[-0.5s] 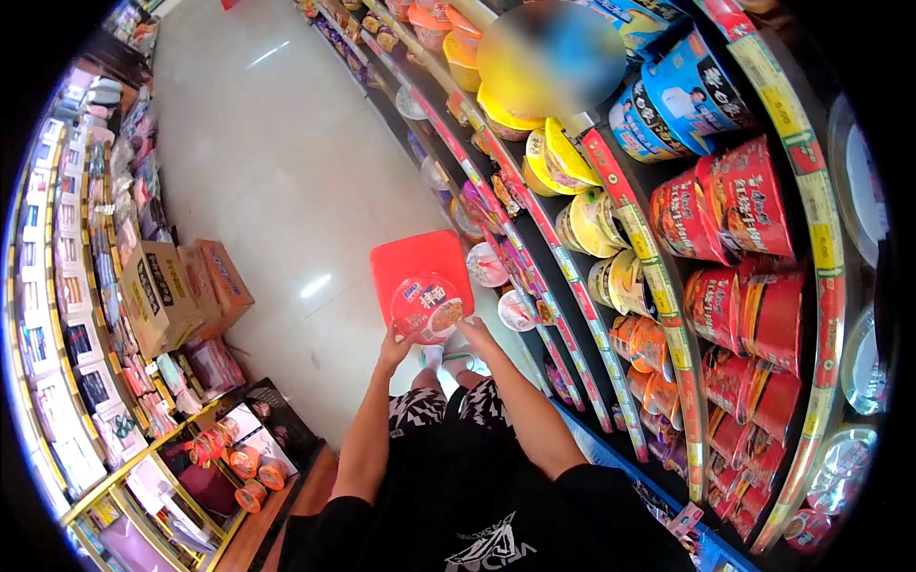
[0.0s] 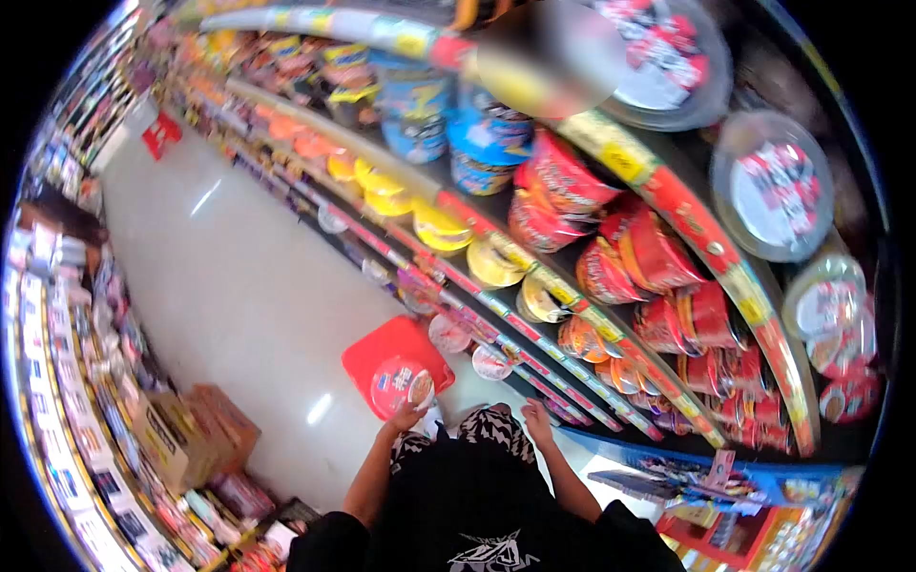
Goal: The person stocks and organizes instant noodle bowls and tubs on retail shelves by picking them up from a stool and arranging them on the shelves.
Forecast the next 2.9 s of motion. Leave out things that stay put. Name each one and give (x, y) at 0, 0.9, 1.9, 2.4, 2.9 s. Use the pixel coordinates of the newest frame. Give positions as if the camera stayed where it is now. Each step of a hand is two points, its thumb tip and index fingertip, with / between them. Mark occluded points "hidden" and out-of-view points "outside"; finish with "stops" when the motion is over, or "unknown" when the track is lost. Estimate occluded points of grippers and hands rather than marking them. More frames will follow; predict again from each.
red instant noodle bowl: (402, 388) (439, 422) stops
left hand: (427, 411)/(420, 406) (818, 424)/(844, 405) (845, 382)/(862, 315) (848, 382)/(865, 320) (842, 385)/(862, 324)
right hand: (520, 410)/(525, 398) (823, 428)/(835, 427) (842, 384)/(853, 384) (846, 396)/(857, 396) (846, 398)/(856, 396)

